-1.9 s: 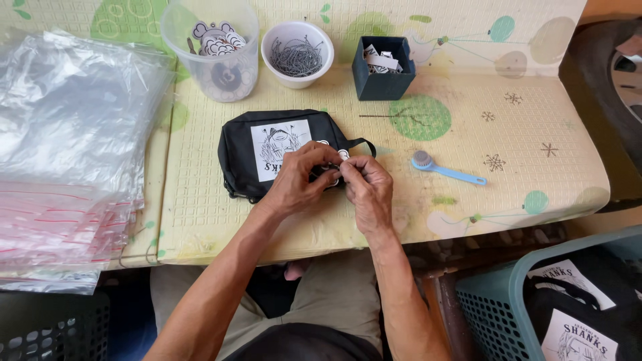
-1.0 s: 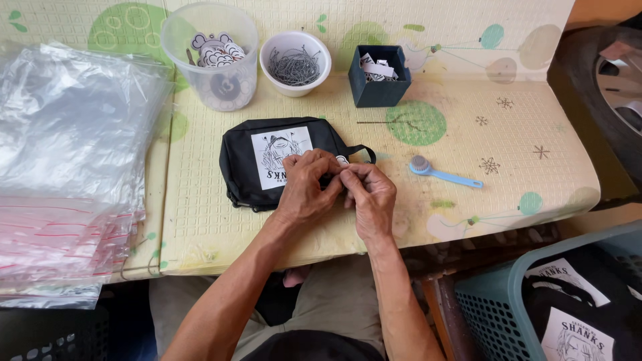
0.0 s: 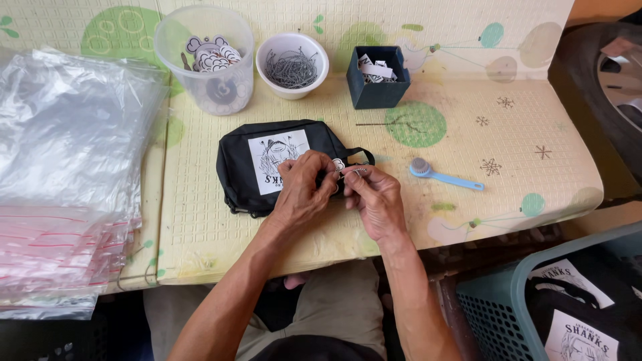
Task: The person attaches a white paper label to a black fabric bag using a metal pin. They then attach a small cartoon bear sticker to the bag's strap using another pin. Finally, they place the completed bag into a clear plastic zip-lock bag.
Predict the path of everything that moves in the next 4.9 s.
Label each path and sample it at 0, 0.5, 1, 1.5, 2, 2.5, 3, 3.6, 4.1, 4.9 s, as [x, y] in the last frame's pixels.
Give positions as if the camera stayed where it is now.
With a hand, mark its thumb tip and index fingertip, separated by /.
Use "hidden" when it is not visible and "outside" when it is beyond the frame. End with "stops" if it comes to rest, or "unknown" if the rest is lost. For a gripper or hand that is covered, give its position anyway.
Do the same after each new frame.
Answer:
small metal tag chain: [347, 171] [338, 174] [338, 177] [334, 180] [330, 181] [330, 182] hidden hidden hidden [334, 179]
left hand: [339, 174]/[333, 174] [337, 175]/[331, 177] [335, 180]/[336, 181] [327, 177]/[328, 182] [325, 174]/[325, 180] [325, 172]/[326, 178] [327, 171]/[329, 177] [330, 176]/[327, 180] stops
right hand: [348, 174]/[344, 171] [342, 174]/[345, 171] [346, 173]/[345, 175] [341, 178]/[341, 182] stops

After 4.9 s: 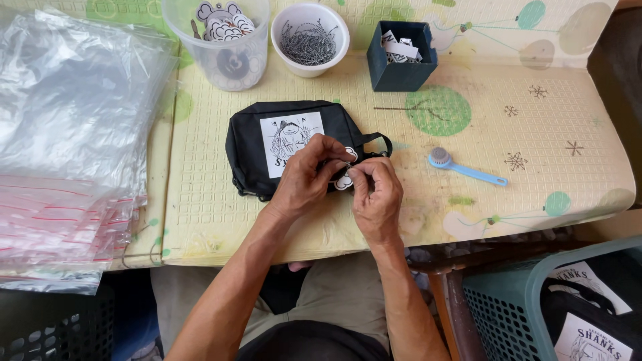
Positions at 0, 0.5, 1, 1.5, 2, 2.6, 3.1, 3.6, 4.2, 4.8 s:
small metal tag chain: [348, 166] [348, 166] [350, 167] [350, 165] [356, 165] [364, 168] [369, 180] [363, 186] [365, 170] [339, 144]
left hand: [346, 163]/[346, 153] [348, 159]/[345, 147] [351, 165]/[349, 149] [345, 159]/[342, 146] [353, 165]/[349, 153] [354, 184]/[360, 145] [347, 184]/[359, 169] [351, 181]/[357, 178] [358, 180]/[358, 175] [354, 171]/[337, 158]
right hand: [354, 166]/[356, 172] [352, 165]/[354, 171] [352, 165]/[354, 171] [357, 164]/[358, 163] [350, 167]/[352, 163] [374, 167]/[370, 171] [372, 177]/[365, 179] [366, 183]/[359, 190] [379, 159]/[376, 165] [338, 137]/[343, 138]

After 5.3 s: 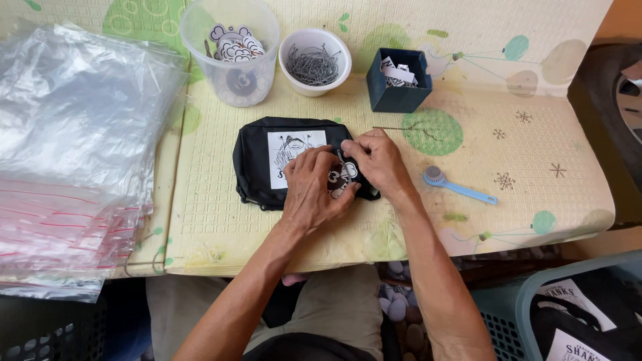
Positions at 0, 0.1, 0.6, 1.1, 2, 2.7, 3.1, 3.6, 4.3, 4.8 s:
left hand: [355, 188]/[338, 167] [356, 188]/[337, 167] [355, 188]/[337, 164] [352, 192]/[342, 151] [330, 168]/[313, 153] [327, 166]/[311, 151] [327, 164]/[315, 147] [349, 178]/[333, 167] [330, 192]/[337, 167] [324, 205]/[336, 182]
right hand: [343, 142]/[348, 154] [344, 142]/[350, 156] [354, 159]/[354, 159] [343, 161]/[346, 156] [340, 161]/[346, 160] [333, 165]/[346, 161] [333, 161]/[351, 162] [332, 159]/[350, 161] [409, 99]/[406, 85] [402, 96]/[401, 93]

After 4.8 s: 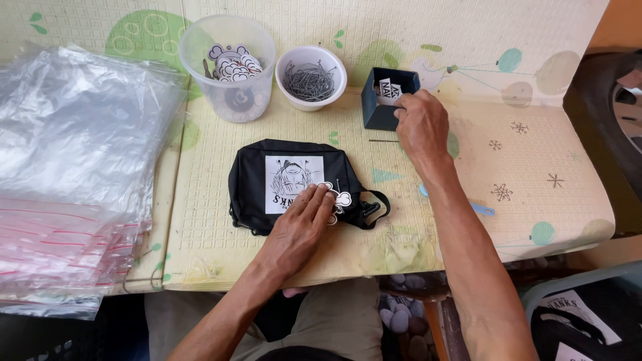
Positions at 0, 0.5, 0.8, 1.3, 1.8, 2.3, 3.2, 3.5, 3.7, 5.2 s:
black fabric pouch with white print: [296, 187] [296, 187] [296, 187] [296, 187] [296, 187] [296, 187] [286, 204] [284, 203] [284, 203] [349, 215]
skull-and-crossbones cartoon tag: [328, 203] [327, 202] [327, 201] [325, 201] [320, 210] [320, 210] [318, 225] [317, 225] [317, 224] [379, 242]
white NAWRI paper label: hidden hidden hidden [375, 94] [299, 166] [295, 181] [291, 191] [291, 191] [291, 191] [350, 204]
clear zip-lock bag: hidden hidden hidden hidden hidden hidden hidden hidden [54, 171] [225, 214]
left hand: [320, 219]/[331, 197] [328, 219]/[331, 192] [326, 217]/[329, 192] [309, 213]/[326, 187] [308, 206]/[290, 199] [282, 193]/[280, 183] [149, 184]/[122, 165] [115, 198]/[101, 194] [115, 192]/[104, 195] [274, 245]/[257, 252]
right hand: [397, 110]/[395, 107] [391, 83]/[395, 73] [378, 89]/[379, 84] [385, 85]/[383, 65] [315, 160]/[314, 160] [309, 171]/[306, 171] [364, 187]/[357, 187] [364, 192]/[356, 190] [367, 193]/[358, 189] [414, 233]/[422, 209]

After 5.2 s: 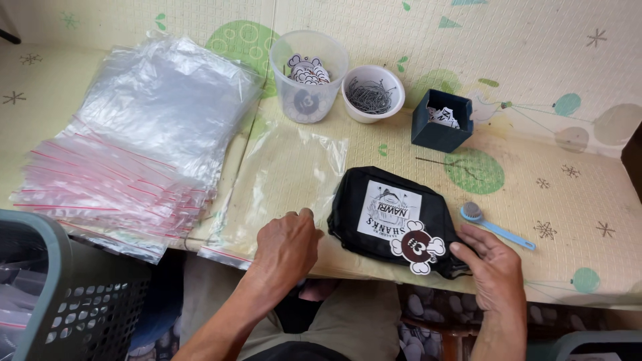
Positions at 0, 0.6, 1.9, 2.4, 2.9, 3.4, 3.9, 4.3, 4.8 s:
black fabric pouch with white print: [391, 218] [394, 221] [431, 264] [435, 264] [436, 264] [434, 264] [434, 267] [440, 266] [462, 251]
skull-and-crossbones cartoon tag: [417, 247] [419, 252] [446, 305] [450, 306] [453, 305] [447, 306] [451, 312] [456, 312] [482, 305]
white NAWRI paper label: [392, 210] [396, 212] [435, 253] [439, 255] [440, 253] [437, 254] [439, 257] [445, 257] [470, 243]
clear zip-lock bag: [281, 196] [282, 191] [313, 196] [306, 200] [296, 199] [298, 198] [298, 201] [301, 191] [306, 190]
left hand: [318, 232]/[302, 235] [299, 218]/[297, 203] [380, 215]/[364, 210] [368, 203]/[366, 196] [359, 187]/[356, 185] [363, 184]/[353, 201] [365, 189]/[362, 180] [374, 193]/[365, 192] [366, 193]/[376, 191]
right hand: [452, 247]/[462, 226] [454, 254]/[467, 229] [485, 310]/[493, 290] [484, 304]/[491, 278] [488, 303]/[495, 278] [480, 308]/[491, 282] [484, 307]/[491, 281] [489, 310]/[501, 282] [515, 305]/[532, 275]

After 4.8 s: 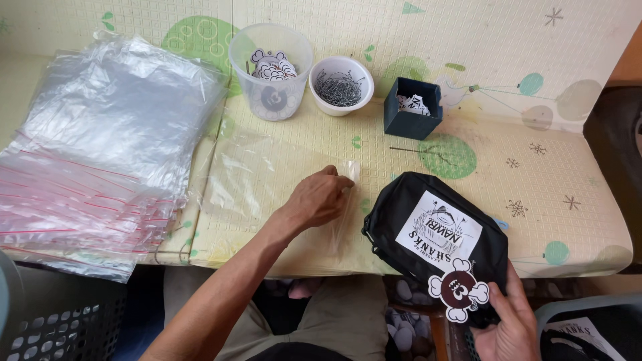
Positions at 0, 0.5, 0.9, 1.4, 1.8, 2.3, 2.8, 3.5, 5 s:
black fabric pouch with white print: [437, 239] [411, 223] [404, 236] [394, 233] [407, 236] [388, 229] [396, 228] [385, 226] [337, 215]
skull-and-crossbones cartoon tag: [458, 290] [423, 268] [421, 282] [421, 282] [453, 285] [440, 260] [438, 256] [427, 251] [359, 259]
small metal tag chain: [475, 306] [438, 283] [430, 257] [424, 256] [450, 256] [430, 234] hidden hidden [354, 231]
white NAWRI paper label: [444, 230] [418, 213] [404, 226] [393, 226] [404, 232] [385, 223] [388, 222] [378, 217] [332, 202]
clear zip-lock bag: [279, 191] [279, 188] [275, 176] [270, 174] [275, 172] [275, 173] [275, 178] [270, 192] [262, 182]
left hand: [340, 188]/[350, 185] [335, 195]/[352, 197] [329, 196]/[355, 164] [323, 200]/[352, 170] [320, 200]/[345, 176] [315, 209]/[348, 182] [318, 222]/[349, 180] [324, 228]/[338, 193] [318, 190]/[327, 167]
right hand: [490, 286]/[505, 256] [458, 262]/[476, 231] [458, 268]/[472, 230] [451, 258]/[465, 219] [473, 257]/[473, 222] [453, 233]/[449, 200] [454, 231]/[453, 203] [444, 235]/[446, 212] [382, 227]/[391, 194]

